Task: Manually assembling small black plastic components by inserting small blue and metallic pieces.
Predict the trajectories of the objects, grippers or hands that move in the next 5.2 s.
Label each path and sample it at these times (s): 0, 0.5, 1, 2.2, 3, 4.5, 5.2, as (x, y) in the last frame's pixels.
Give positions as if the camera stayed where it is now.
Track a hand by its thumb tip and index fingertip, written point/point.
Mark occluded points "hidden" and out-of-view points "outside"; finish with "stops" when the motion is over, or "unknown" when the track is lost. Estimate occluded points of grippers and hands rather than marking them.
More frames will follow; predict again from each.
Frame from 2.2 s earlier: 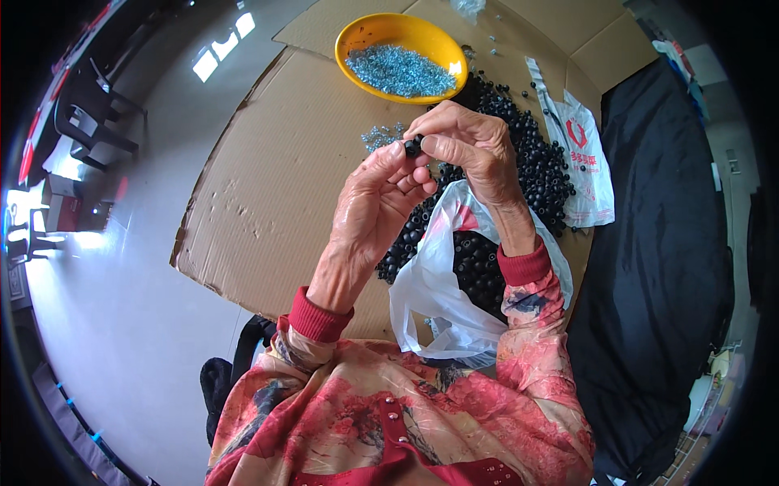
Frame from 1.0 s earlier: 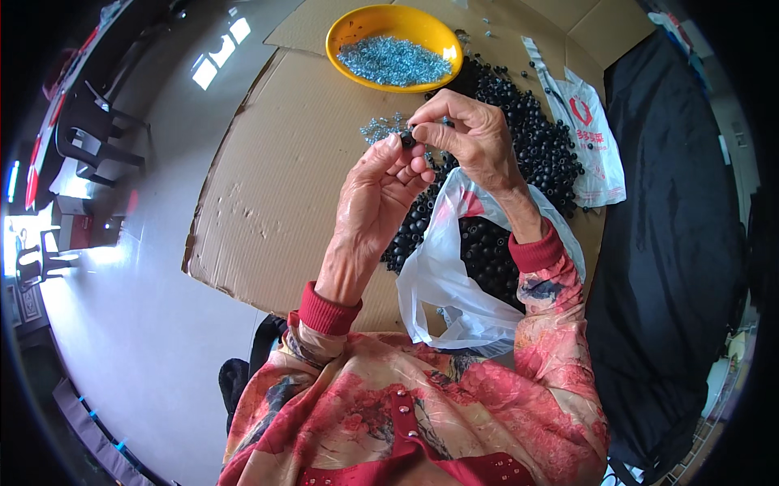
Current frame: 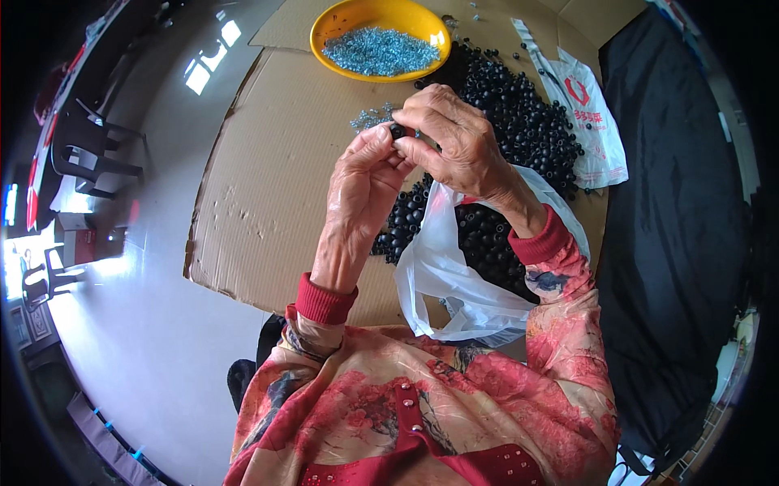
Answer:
handful of black plastic parts: hidden hidden hidden hidden (496, 117) (483, 133) (391, 165)
left hand: (378, 128)/(391, 128) (336, 124)/(358, 118) (331, 142)/(337, 138) (444, 259)/(456, 227) (479, 153)/(477, 115) (486, 154)/(472, 127) (381, 173)/(382, 149)
right hand: (405, 139)/(401, 119) (468, 159)/(471, 145) (450, 149)/(448, 150) (484, 187)/(478, 179) (510, 89)/(512, 86) (478, 113)/(472, 114) (399, 147)/(395, 150)

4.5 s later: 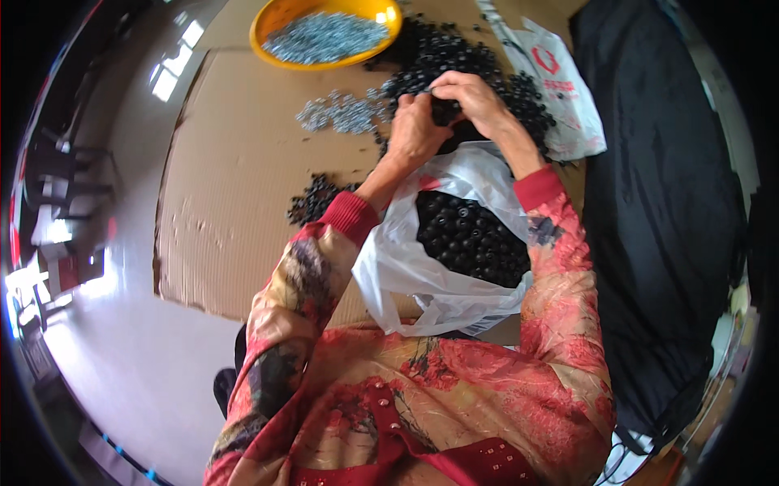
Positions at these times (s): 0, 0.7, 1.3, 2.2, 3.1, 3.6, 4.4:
black round plastic shell: hidden (350, 134) (375, 129) (332, 144) (327, 177) (281, 160) (290, 126)
handful of black plastic parts: (443, 111) (345, 155) (334, 160) hidden hidden hidden hidden
left hand: (449, 133)/(431, 105) (337, 165)/(335, 139) (289, 175)/(287, 154) (320, 166)/(330, 156) (317, 185)/(329, 174) (272, 167)/(283, 161) (278, 138)/(293, 124)
right hand: (436, 90)/(430, 92) (352, 135)/(349, 138) (378, 128)/(374, 130) (339, 151)/(331, 138) (378, 148)/(373, 134) (344, 87)/(346, 88) (301, 105)/(293, 100)

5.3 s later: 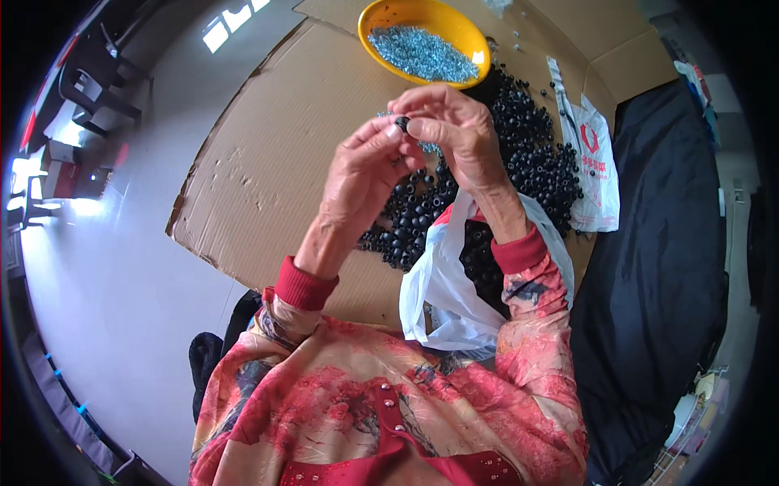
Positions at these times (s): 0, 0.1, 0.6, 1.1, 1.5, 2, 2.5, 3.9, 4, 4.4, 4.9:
black round plastic shell: (403, 124) (397, 115) (341, 96) (356, 109) (363, 116) (390, 125) (356, 112) (393, 124) (398, 127) (407, 128) (409, 128)
small black plastic insert: hidden hidden hidden hidden hidden hidden hidden (432, 114) (437, 115) (430, 123) (419, 128)
left hand: (389, 125)/(407, 120) (383, 118)/(400, 112) (320, 97)/(342, 103) (338, 111)/(359, 115) (343, 115)/(365, 118) (374, 127)/(399, 130) (337, 115)/(361, 113) (374, 123)/(397, 122) (378, 125)/(402, 124) (388, 127)/(410, 129) (390, 129)/(411, 127)
right hand: (417, 125)/(409, 108) (411, 120)/(401, 105) (417, 101)/(412, 87) (454, 148)/(453, 149) (453, 152)/(453, 152) (443, 129)/(442, 124) (451, 148)/(453, 149) (440, 116)/(428, 105) (446, 118)/(433, 105) (439, 128)/(431, 111) (431, 132)/(427, 117)

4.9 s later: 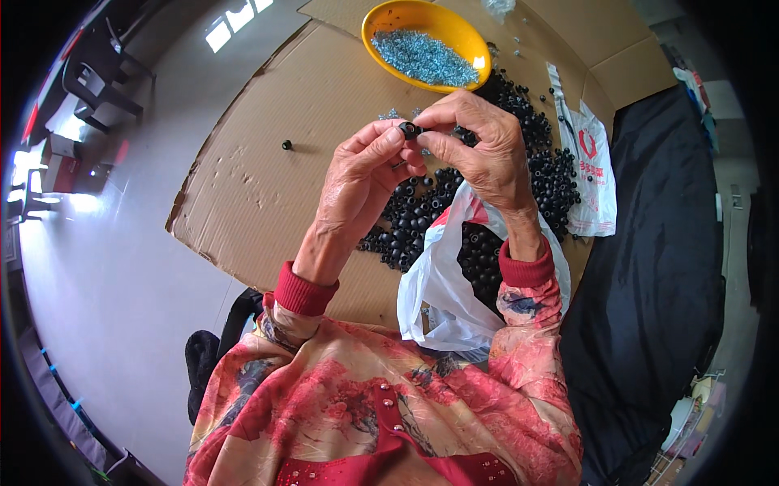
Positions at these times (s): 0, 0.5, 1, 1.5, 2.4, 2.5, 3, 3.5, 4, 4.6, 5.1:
black round plastic shell: (408, 130) (419, 131) (420, 130) (423, 132) (436, 135) (439, 136) (439, 134) (442, 134) (455, 142) hidden hidden
small black plastic insert: (417, 130) (433, 121) (430, 124) (431, 126) (445, 130) (447, 130) (446, 130) hidden hidden hidden hidden
left hand: (389, 131)/(409, 129) (398, 130)/(418, 129) (402, 131)/(418, 131) (401, 129)/(419, 129) (416, 131)/(432, 134) (420, 132)/(435, 134) (422, 133)/(437, 135) (414, 131)/(443, 132) (437, 135)/(454, 136) (283, 143)/(283, 129) (289, 146)/(290, 140)
right hand: (430, 134)/(425, 119) (436, 127)/(432, 110) (435, 130)/(433, 116) (435, 132)/(434, 120) (451, 140)/(453, 123) (456, 135)/(454, 123) (451, 138)/(451, 124) (448, 147)/(462, 123) (465, 149)/(470, 133) (511, 261)/(516, 244) (445, 201)/(448, 182)

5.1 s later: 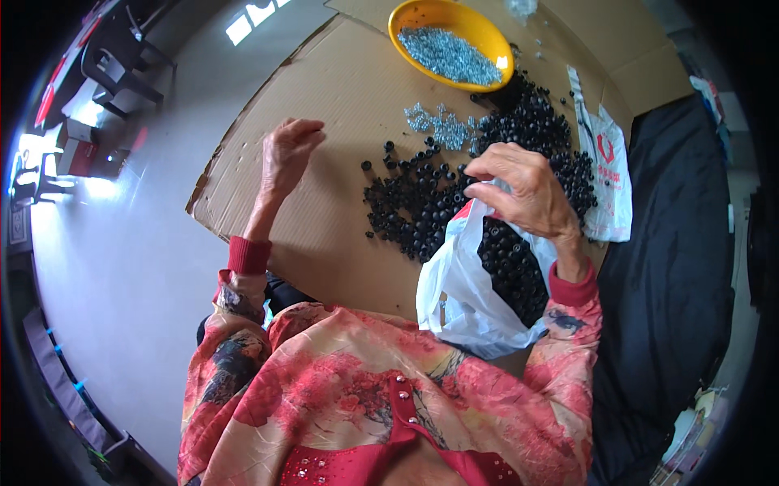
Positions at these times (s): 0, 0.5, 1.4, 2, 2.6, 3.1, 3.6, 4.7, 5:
black round plastic shell: hidden (401, 143) (426, 142) (395, 104) (396, 109) (422, 118) (422, 114) (353, 87) (354, 89)
left hand: (318, 134)/(319, 128) (383, 131)/(400, 138) (407, 137)/(436, 139) (381, 106)/(401, 107) (382, 107)/(399, 109) (408, 119)/(426, 122) (407, 113)/(427, 113) (337, 91)/(358, 86) (341, 94)/(358, 90)
right hand: (473, 193)/(477, 174) (409, 152)/(400, 127) (428, 156)/(435, 134) (491, 118)/(489, 115) (453, 116)/(456, 118) (451, 110)/(448, 108) (434, 109)/(433, 98) (402, 145)/(390, 142) (400, 145)/(396, 146)

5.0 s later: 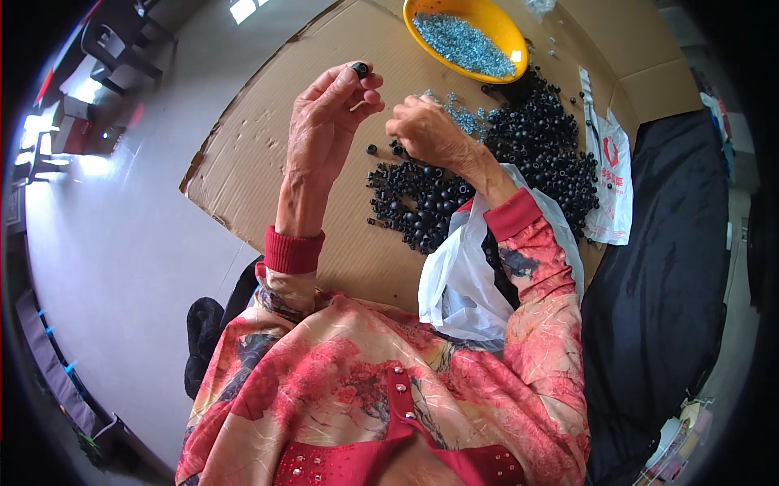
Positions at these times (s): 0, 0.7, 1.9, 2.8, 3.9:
black round plastic shell: (360, 69) (395, 84) (467, 104) (473, 116) (480, 126)
small black plastic insert: (404, 122) (430, 85) (483, 102) (488, 111) hidden
left hand: (346, 74)/(365, 70) (377, 86)/(402, 80) (449, 102)/(466, 104) (457, 111)/(474, 117) (462, 121)/(480, 124)
right hand: (404, 130)/(400, 131) (435, 94)/(430, 81) (489, 110)/(493, 96) (494, 112)/(489, 102) (486, 137)/(496, 118)

